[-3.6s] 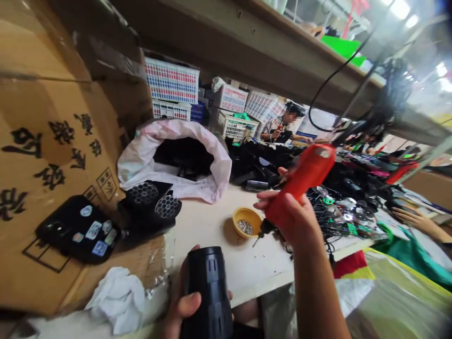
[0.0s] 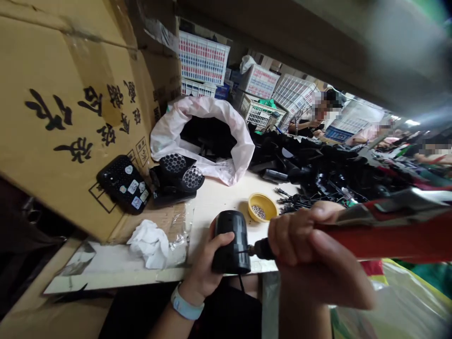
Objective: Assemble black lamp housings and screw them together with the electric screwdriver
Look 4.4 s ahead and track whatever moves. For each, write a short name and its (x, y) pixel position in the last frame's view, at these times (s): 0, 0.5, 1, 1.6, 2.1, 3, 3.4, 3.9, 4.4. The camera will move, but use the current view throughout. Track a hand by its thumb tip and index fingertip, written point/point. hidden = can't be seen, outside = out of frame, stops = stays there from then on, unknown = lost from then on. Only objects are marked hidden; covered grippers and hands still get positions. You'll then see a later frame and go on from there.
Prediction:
red electric screwdriver: (367, 231) (330, 221) (299, 192) (359, 205) (338, 207) (393, 244) (356, 249) (321, 222) (355, 216)
black cylindrical lamp housing: (231, 242) (231, 238) (229, 243) (228, 249) (230, 248) (235, 246) (230, 241) (222, 241) (219, 240)
left hand: (234, 232)/(229, 215) (239, 254)/(230, 235) unknown
right hand: (322, 234)/(332, 218) (274, 228)/(283, 221) (248, 232)/(257, 226) (305, 202)/(313, 194) (275, 210)/(285, 208) (321, 243)/(334, 227) (276, 241)/(290, 236) (268, 241)/(276, 227) (297, 226)/(302, 207)

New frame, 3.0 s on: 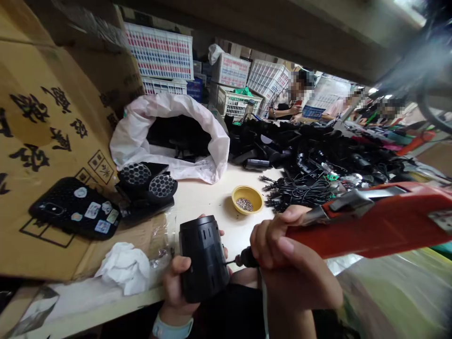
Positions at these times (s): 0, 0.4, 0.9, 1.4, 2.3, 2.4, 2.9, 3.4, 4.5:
red electric screwdriver: (353, 226) (321, 237) (287, 213) (311, 205) (151, 211) (149, 213) (156, 216) (157, 217) (182, 199)
black cylindrical lamp housing: (203, 258) (204, 250) (199, 250) (195, 250) (189, 250) stops
crumpled white tissue: (125, 267) (125, 267) (125, 267) (125, 267) (125, 277) (126, 276) (140, 278) (140, 277) (133, 278)
left hand: (191, 258)/(208, 228) (195, 250)/(209, 241) (199, 242)/(213, 237) unknown
right hand: (288, 236)/(297, 217) (246, 242)/(259, 235) (237, 245)/(243, 228) (256, 227)/(260, 204) (102, 238)/(118, 223) (102, 236)/(117, 223) (115, 238)/(128, 223) (115, 237)/(129, 224) (145, 215)/(156, 204)

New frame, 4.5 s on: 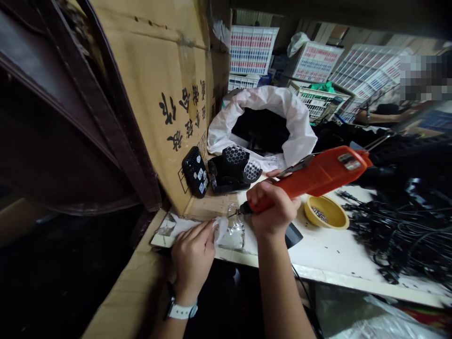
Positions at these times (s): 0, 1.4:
red electric screwdriver: (307, 179) (282, 186)
right hand: (266, 183)/(273, 177) (247, 193)/(252, 185)

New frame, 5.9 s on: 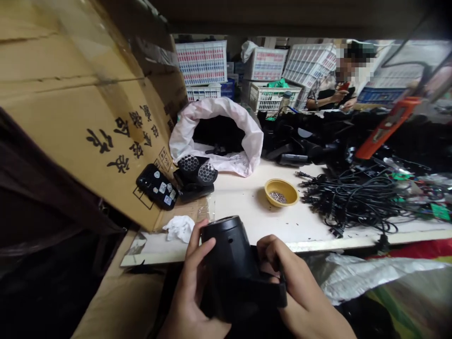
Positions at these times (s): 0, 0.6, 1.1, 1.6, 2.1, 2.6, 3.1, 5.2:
black cylindrical lamp housing: (230, 266) (220, 263) (225, 263) (226, 265) (230, 261) (212, 257) (216, 248) (230, 223)
black U-shaped bracket: (267, 284) (263, 266) (258, 262) (256, 261) (242, 242) (228, 225) (230, 230) (236, 201)
left hand: (240, 266)/(205, 226) (224, 284)/(217, 237) (219, 290)/(213, 236) (220, 288)/(221, 234) (230, 305)/(213, 252) (190, 260)/(209, 250) (200, 252)/(220, 248) (238, 237)/(226, 212)
right hand: (262, 273)/(267, 275) (261, 254)/(270, 263) (256, 250)/(265, 260) (256, 249)/(264, 262) (250, 251)/(259, 255) (232, 268)/(240, 264) (227, 242)/(237, 240) (281, 190)/(281, 194)

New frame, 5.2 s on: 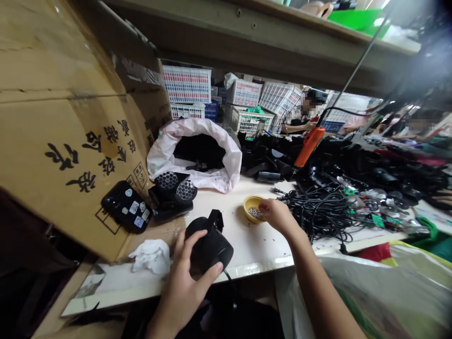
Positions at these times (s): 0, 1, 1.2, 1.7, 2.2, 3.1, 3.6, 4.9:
black U-shaped bracket: (215, 221) (224, 238) (225, 241) (222, 244) (225, 236) stops
left hand: (217, 261)/(205, 234) (209, 274)/(203, 240) (207, 276)/(203, 241) (207, 274)/(208, 242) (206, 263)/(211, 234) (202, 265)/(209, 232) (203, 268)/(209, 231) (208, 240)/(211, 237)
right hand: (259, 208)/(259, 212) (219, 242)/(216, 238) (220, 244)/(217, 240) (221, 246)/(214, 247) (222, 235)/(219, 236) (218, 238)/(216, 240) (218, 236)/(216, 240) (248, 213)/(252, 213)

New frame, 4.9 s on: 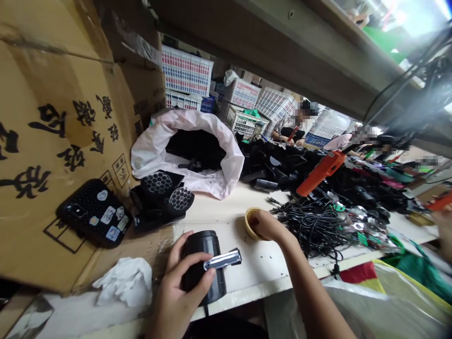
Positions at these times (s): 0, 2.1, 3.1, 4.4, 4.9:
red electric screwdriver: (320, 173) (320, 173) (294, 218) (280, 220) hidden
left hand: (206, 264)/(209, 260) (209, 267)/(208, 267) (208, 268)/(208, 271) (209, 270)/(209, 260) (210, 270)/(214, 259)
right hand: (246, 225)/(248, 225) (268, 188)/(281, 180) (251, 219)/(261, 212) (243, 220)/(256, 212) unknown

